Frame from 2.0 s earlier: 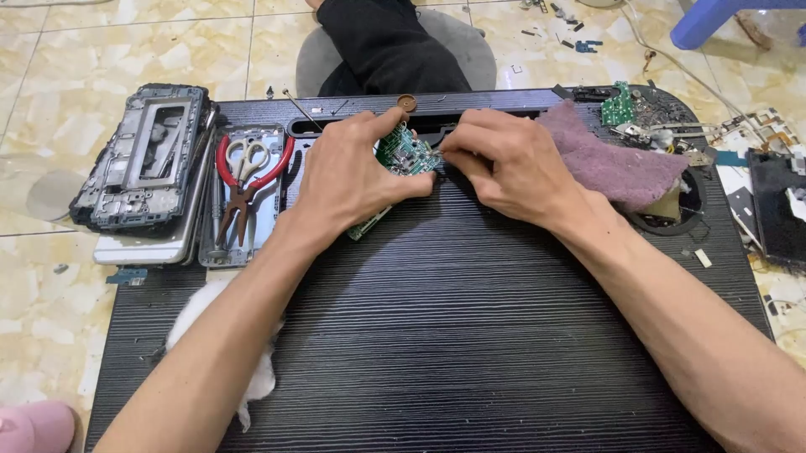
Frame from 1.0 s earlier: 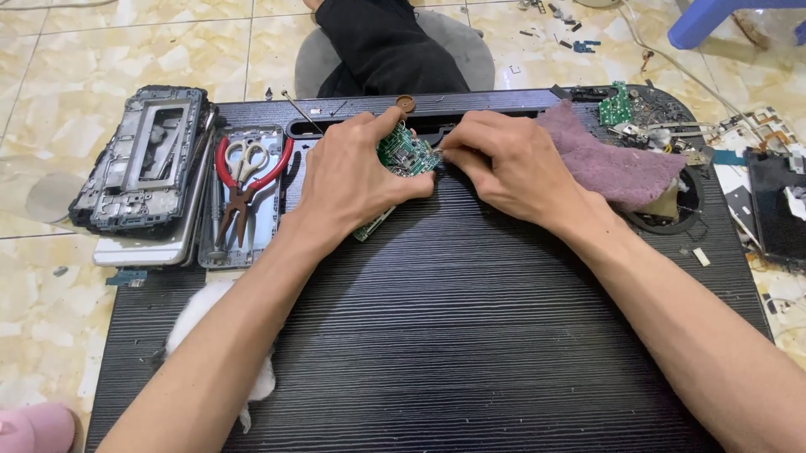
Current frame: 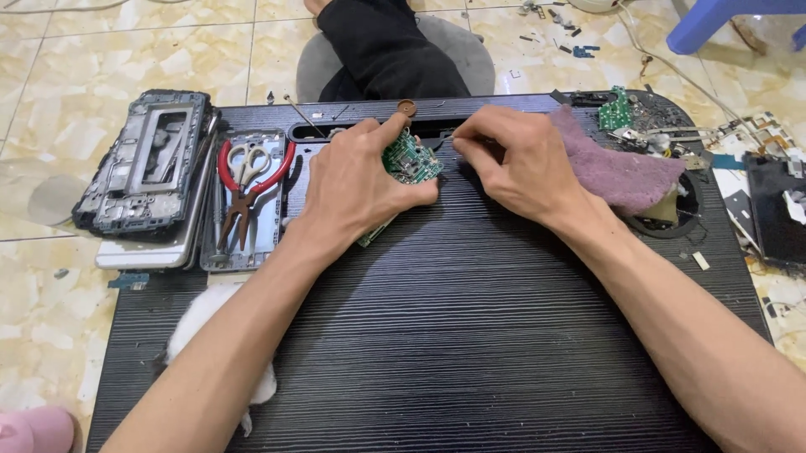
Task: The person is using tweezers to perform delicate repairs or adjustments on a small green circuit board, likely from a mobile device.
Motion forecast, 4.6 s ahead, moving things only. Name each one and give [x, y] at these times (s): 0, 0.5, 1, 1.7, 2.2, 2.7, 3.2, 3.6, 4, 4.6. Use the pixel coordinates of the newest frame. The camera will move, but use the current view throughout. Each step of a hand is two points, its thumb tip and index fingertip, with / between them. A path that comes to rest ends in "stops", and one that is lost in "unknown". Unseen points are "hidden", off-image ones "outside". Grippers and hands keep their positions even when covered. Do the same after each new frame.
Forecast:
metal tweezers: [456, 140] [463, 151] [461, 150] [461, 147] [463, 151] [463, 144] [461, 155] [459, 163] [453, 134] [467, 134]
left hand: [456, 187]/[401, 120] [452, 186]/[403, 119] [453, 182]/[402, 119] [454, 185]/[404, 117] [455, 182]/[404, 121] [455, 184]/[403, 120] [456, 183]/[404, 121] [454, 184]/[401, 122] [454, 187]/[404, 122] [437, 183]/[394, 113]
right hand: [456, 139]/[455, 143] [449, 153]/[444, 151] [451, 154]/[444, 150] [444, 148]/[438, 143] [447, 152]/[443, 155] [448, 146]/[445, 149] [443, 156]/[445, 160] [442, 162]/[442, 164] [458, 131]/[455, 127] [480, 132]/[474, 132]

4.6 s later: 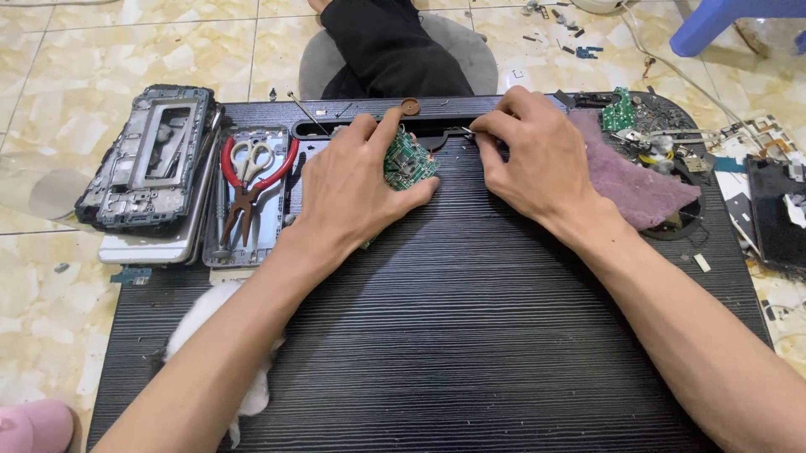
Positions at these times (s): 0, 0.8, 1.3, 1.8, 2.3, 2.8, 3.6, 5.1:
green circuit board: [405, 166] hidden hidden hidden [388, 173] [393, 183] [391, 165] [393, 161]
metal tweezers: [472, 133] [519, 141] [519, 141] [519, 141] [519, 141] [519, 141] hidden hidden
small white-handled scissors: [251, 165] [251, 165] [270, 159] [269, 140] [431, 151] [431, 166] [471, 146] [470, 154]
left hand: [442, 182]/[399, 111] [415, 177]/[371, 106] [407, 173]/[370, 112] [398, 169]/[366, 119] [421, 181]/[374, 131] [423, 184]/[400, 165] [419, 173]/[376, 116] [424, 176]/[398, 118]
right hand: [484, 131]/[478, 131] [261, 153]/[262, 162] [292, 130]/[293, 134] [269, 119]/[276, 122] [445, 146]/[442, 149] [442, 165]/[422, 153] [479, 145]/[447, 121] [506, 154]/[452, 147]

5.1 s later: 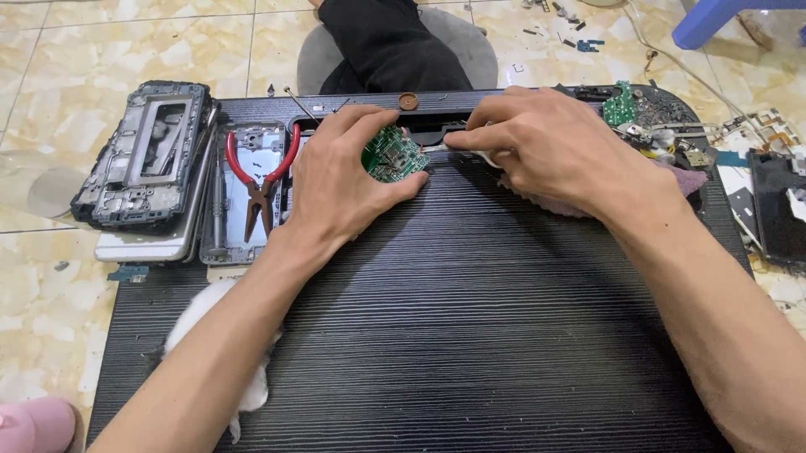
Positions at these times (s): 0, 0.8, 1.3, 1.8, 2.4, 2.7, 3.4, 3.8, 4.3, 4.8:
small white-handled scissors: [469, 150] [468, 158] [471, 160] [470, 162] [472, 168] [474, 169] [475, 171] [476, 163] stops
left hand: [422, 172]/[395, 113] [423, 181]/[406, 121] [424, 182]/[407, 122] [424, 181]/[407, 122] [424, 181]/[407, 123] [424, 181]/[407, 123] [423, 182]/[408, 123] [425, 182]/[408, 123] [426, 184]/[415, 127] [427, 182]/[414, 128]
right hand: [505, 149]/[450, 142] [503, 155]/[442, 151] [508, 163]/[445, 148] [502, 161]/[437, 151] [492, 179]/[435, 159] [498, 174]/[438, 154] [496, 181]/[439, 162] [507, 158]/[441, 153] [502, 158]/[446, 151] [500, 152]/[442, 150]

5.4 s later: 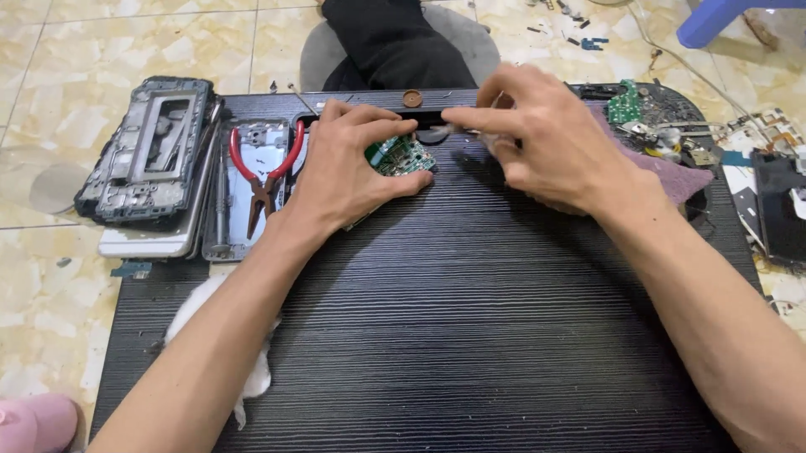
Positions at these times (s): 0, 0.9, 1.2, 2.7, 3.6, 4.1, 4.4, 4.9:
small white-handled scissors: [484, 138] [464, 149] [464, 149] [475, 156] [476, 145] [479, 147] stops
left hand: [430, 178]/[413, 122] [427, 170]/[411, 111] [426, 170]/[411, 111] [430, 173]/[413, 120] [432, 162]/[399, 116] [426, 183]/[417, 88] [427, 185]/[414, 76] [426, 184]/[413, 76]
right hand: [492, 130]/[446, 113] [498, 157]/[446, 132] [496, 153]/[447, 136] [511, 160]/[451, 148] [495, 154]/[459, 128] [515, 141]/[459, 135] [530, 147]/[461, 136] [515, 148]/[463, 140]

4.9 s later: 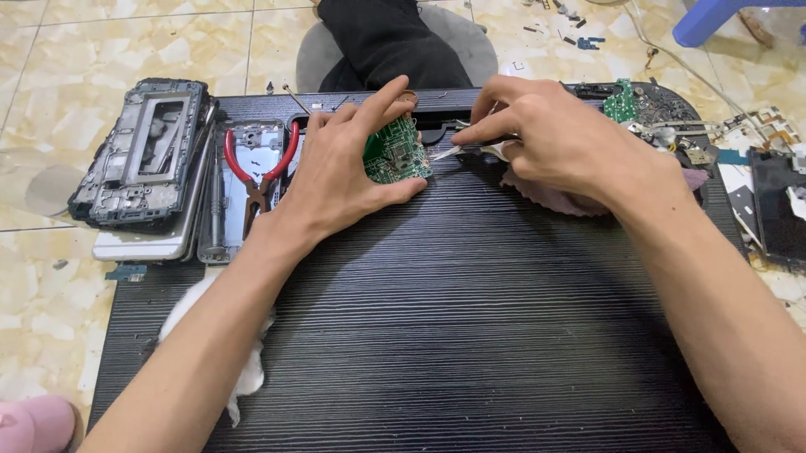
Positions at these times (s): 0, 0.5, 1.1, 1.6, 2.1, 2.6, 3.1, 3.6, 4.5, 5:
small white-handled scissors: [479, 150] [479, 152] [478, 155] [478, 157] [473, 154] [474, 164] stops
left hand: [421, 185]/[406, 76] [419, 190]/[423, 86] [419, 189]/[418, 83] [419, 190]/[420, 84] [420, 191]/[428, 90] [419, 194]/[423, 84] [422, 198]/[425, 86] [422, 195]/[423, 86] stops
right hand: [510, 148]/[457, 140] [526, 143]/[456, 142] [521, 158]/[456, 146] [514, 156]/[456, 148] [512, 150]/[453, 146] [502, 162]/[452, 156] [509, 156]/[453, 151] [511, 168]/[452, 163] [504, 162]/[465, 171] [493, 153]/[452, 159]

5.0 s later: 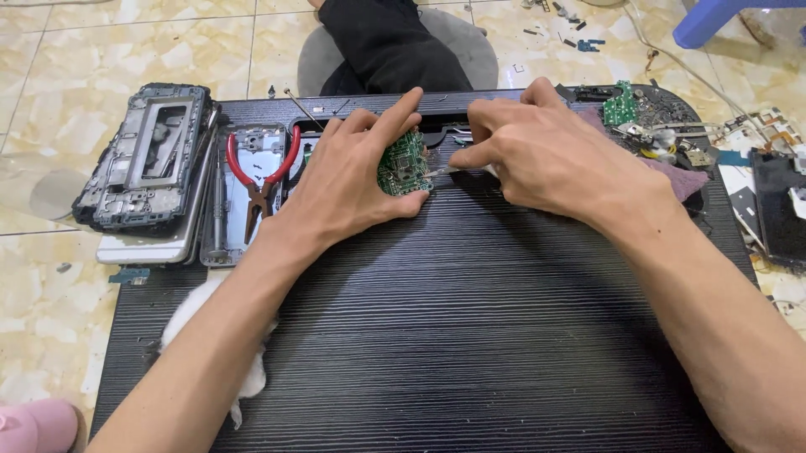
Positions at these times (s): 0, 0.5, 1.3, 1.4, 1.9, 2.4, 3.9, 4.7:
green circuit board: [402, 165] [401, 162] [394, 157] [394, 157] [393, 158] [396, 160] [386, 192] [390, 200]
small white-handled scissors: [469, 169] [456, 167] [461, 157] [461, 159] [461, 158] [459, 159] [467, 147] [455, 153]
left hand: [421, 198]/[420, 86] [422, 194]/[413, 83] [420, 180]/[394, 84] [420, 180]/[394, 84] [419, 183]/[392, 83] [422, 184]/[392, 82] [422, 149]/[372, 132] [412, 156]/[375, 138]
right hand: [493, 157]/[452, 162] [503, 161]/[448, 155] [503, 160]/[455, 160] [505, 164]/[449, 155] [506, 157]/[449, 153] [503, 165]/[446, 154] [481, 158]/[454, 126] [486, 163]/[438, 131]

